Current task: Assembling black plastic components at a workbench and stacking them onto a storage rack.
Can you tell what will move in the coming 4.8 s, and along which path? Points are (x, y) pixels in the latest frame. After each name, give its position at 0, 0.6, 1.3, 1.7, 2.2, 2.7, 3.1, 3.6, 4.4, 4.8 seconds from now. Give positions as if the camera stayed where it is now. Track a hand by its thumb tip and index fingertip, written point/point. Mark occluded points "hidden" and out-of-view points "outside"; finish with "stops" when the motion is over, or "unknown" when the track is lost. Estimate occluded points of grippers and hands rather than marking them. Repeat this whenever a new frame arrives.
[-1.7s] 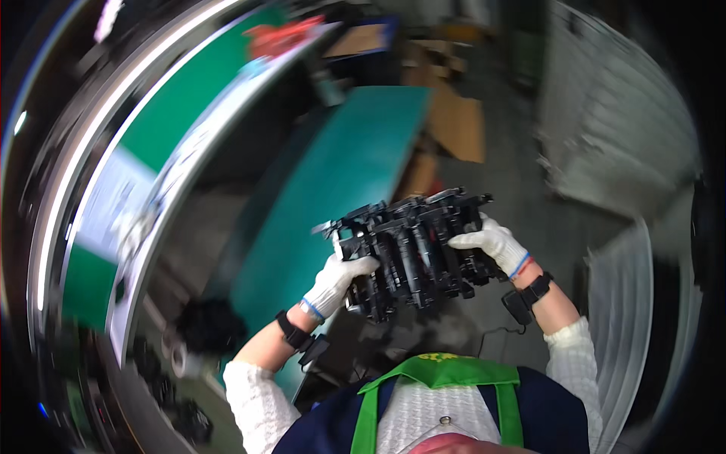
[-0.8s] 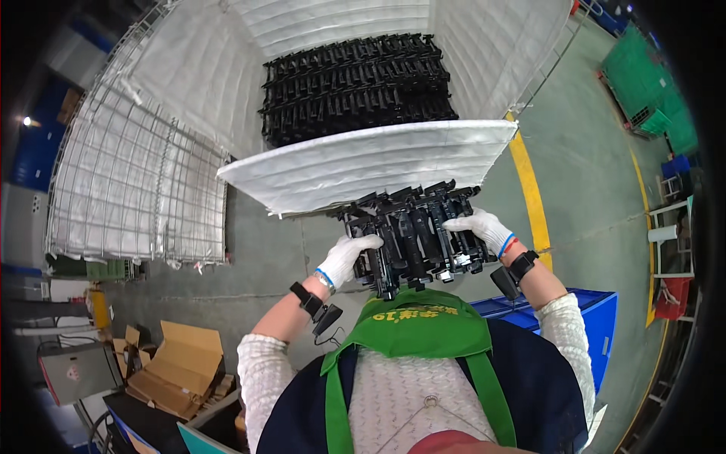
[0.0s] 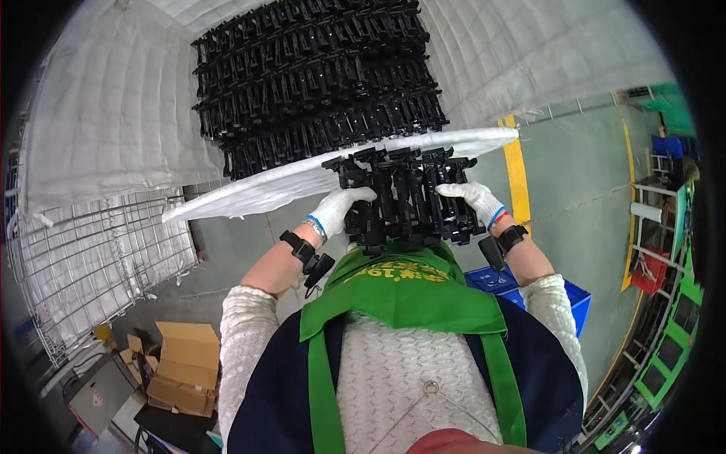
stack of black plastic frames: (405, 199) (413, 186) (414, 70) (414, 72) (413, 76) (403, 75) (396, 71) (395, 65) (409, 71) (398, 65)
left hand: (368, 196)/(371, 197) (376, 190)/(380, 191) (375, 66)/(367, 64) (386, 64)/(385, 64) (390, 70)/(393, 71) (384, 72)/(386, 71) (381, 71)/(380, 69) (379, 69)/(378, 71) (395, 87)/(370, 77) (386, 108)/(372, 98)
right hand: (438, 188)/(441, 191) (443, 171)/(446, 179) (468, 69)/(465, 73) (441, 69)/(442, 75) (437, 76)/(439, 83) (425, 65)/(429, 71) (419, 67)/(420, 73) (416, 56)/(420, 66) (431, 77)/(446, 65) (407, 128)/(411, 127)

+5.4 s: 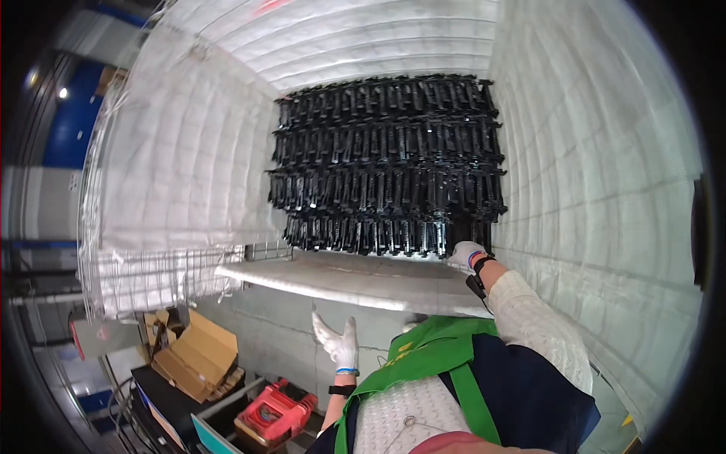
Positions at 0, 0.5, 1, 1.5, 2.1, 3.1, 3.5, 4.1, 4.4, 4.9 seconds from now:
left hand: (352, 320)/(312, 314) (405, 410)/(381, 397) (417, 428)/(418, 422) (405, 442)/(406, 436) outside outside outside outside outside outside
right hand: (448, 260)/(457, 258) (367, 273)/(374, 248) (382, 387)/(380, 374) (349, 359)/(348, 353) outside outside outside outside outside outside

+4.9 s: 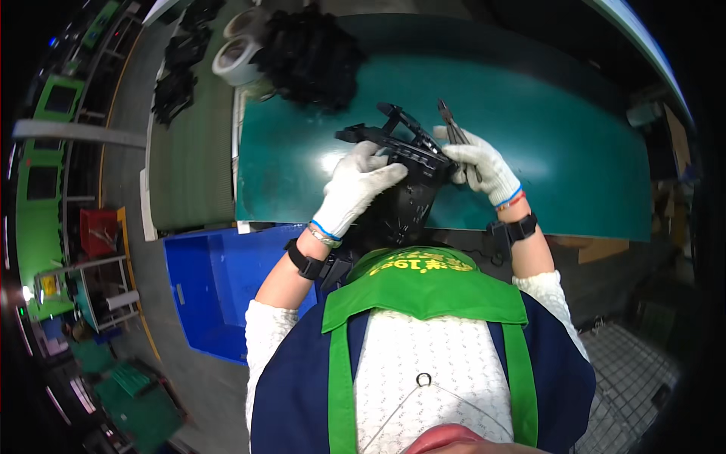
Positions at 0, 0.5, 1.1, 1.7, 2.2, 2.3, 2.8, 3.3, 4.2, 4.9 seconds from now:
metal cutting pliers: (454, 131) (491, 130) (490, 143) (478, 139) (510, 108) (510, 120) (481, 152) (485, 150) (463, 151) (386, 86)
black plastic frame: (416, 153) (429, 152) (428, 161) (408, 168) (423, 142) (417, 128) (413, 115) (413, 140) (439, 117) (372, 57)
black plastic frame: (395, 187) (301, 165) (306, 157) (306, 157) (306, 157) (306, 157) (306, 157) (306, 157) (335, 164) (329, 54)
left hand: (399, 166)/(383, 147) (307, 136)/(293, 135) (404, 135)/(415, 110) (401, 142)/(426, 126) (391, 134)/(402, 116) (395, 129)/(402, 118) (390, 130)/(396, 131) (400, 135)/(400, 134) (318, 164)/(310, 128) (330, 51)/(328, 50)
right hand: (447, 144)/(439, 130) (484, 148)/(488, 127) (499, 162)/(496, 135) (498, 154)/(484, 128) (502, 128)/(503, 101) (500, 136)/(508, 109) (474, 159)/(487, 133) (475, 164)/(480, 139) (452, 161)/(451, 142) (375, 92)/(387, 72)

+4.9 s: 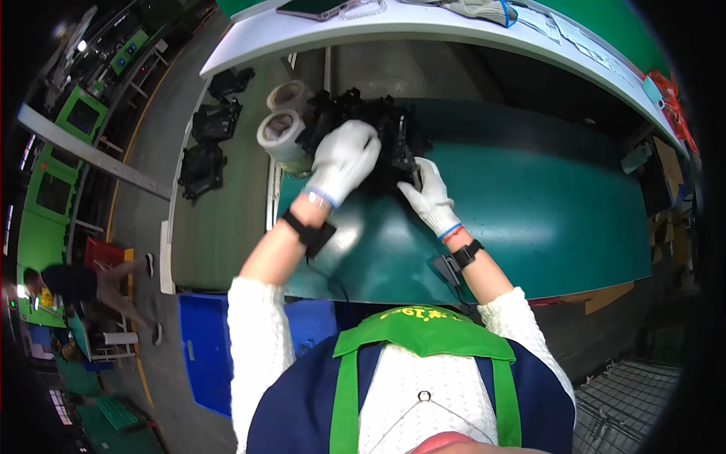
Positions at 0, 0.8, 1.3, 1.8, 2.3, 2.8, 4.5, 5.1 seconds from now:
metal cutting pliers: (415, 176) (441, 180) (453, 223) (454, 221) (460, 224) (365, 212) (406, 242) (373, 206)
black plastic frame: (202, 176) (202, 176) (202, 185) (173, 204) (171, 204) (251, 235) (366, 246) (333, 234)
black plastic frame: (203, 161) (203, 161) (203, 161) (188, 169) (193, 176) (288, 230) (493, 231) (493, 231)
left hand: (370, 143)/(367, 140) (280, 191)/(271, 184) (209, 187)/(205, 204) (187, 197)/(187, 198) (182, 201)/(189, 193) (257, 256)/(284, 239) (339, 242)/(334, 223) (343, 240)/(334, 210)
right hand: (405, 181)/(414, 161) (433, 196)/(440, 168) (452, 229)/(454, 209) (450, 225)/(451, 207) (456, 227)/(458, 211) (359, 237)/(355, 212) (418, 257)/(421, 242) (383, 225)/(386, 204)

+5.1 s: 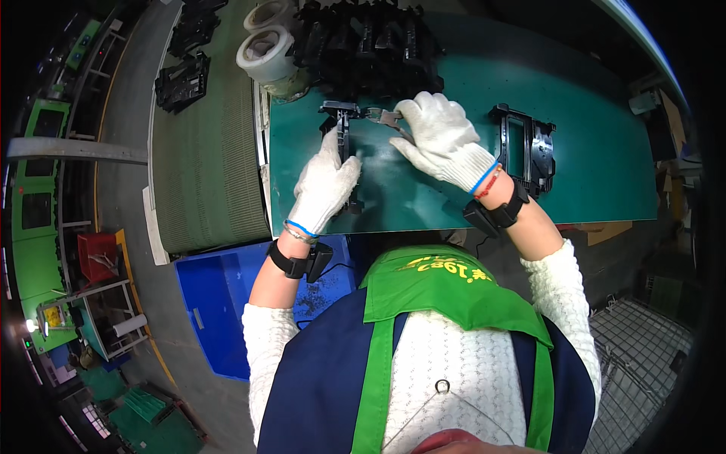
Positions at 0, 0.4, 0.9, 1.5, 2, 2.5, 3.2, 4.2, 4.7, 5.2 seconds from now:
metal cutting pliers: (388, 118) (395, 123) (441, 185) (477, 154) (533, 165) (515, 96) (532, 105) (533, 110) stops
black plastic frame: (344, 153) (349, 152) (370, 167) (369, 166) (483, 137) (430, 59) hidden hidden hidden hidden
black plastic frame: (524, 151) (524, 151) (524, 151) (524, 151) (538, 136) (492, 80) hidden hidden hidden hidden
left hand: (354, 160)/(338, 128) (370, 163)/(355, 129) (405, 183)/(395, 145) (405, 184)/(398, 147) (476, 135)/(465, 89) (441, 41)/(438, 28) (423, 186)/(423, 147) (358, 195)/(339, 164) (343, 197)/(326, 172) (341, 195)/(319, 168)
right hand: (402, 139)/(404, 115) (403, 143)/(409, 126) (424, 178)/(425, 182) (459, 180)/(464, 168) (529, 174)/(529, 150) (493, 108)/(502, 91) (513, 110)/(519, 86) (533, 117)/(539, 106) (526, 118)/(532, 104) (522, 118)/(531, 103)

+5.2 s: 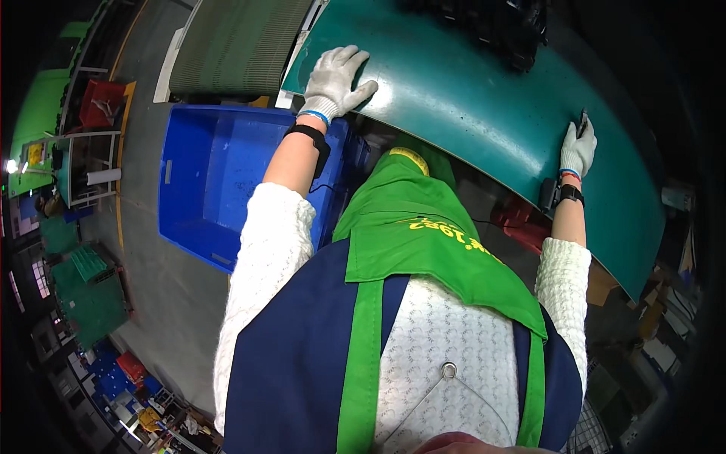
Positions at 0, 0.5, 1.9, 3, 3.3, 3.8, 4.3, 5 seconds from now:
metal cutting pliers: (582, 125) (575, 130) (574, 172) (553, 135) (565, 157) (561, 162) (572, 132) (568, 135)
black plastic frame: outside outside outside (521, 108) (524, 132) (514, 132) (503, 128) (507, 126)
black plastic frame: outside outside outside (529, 116) (423, 49) (423, 38) stops
left hand: (374, 84)/(364, 52) (363, 67)/(351, 47) outside (520, 74)/(513, 94) (437, 29)/(426, 41) (490, 100)/(482, 77) (504, 96)/(531, 98) (517, 105)/(536, 102)
right hand: (573, 121)/(586, 117) (570, 128)/(580, 119) (575, 170)/(585, 164) (530, 130)/(548, 112) (552, 150)/(560, 141) (558, 172)/(567, 154) (575, 147)/(571, 124) (573, 150)/(565, 125)

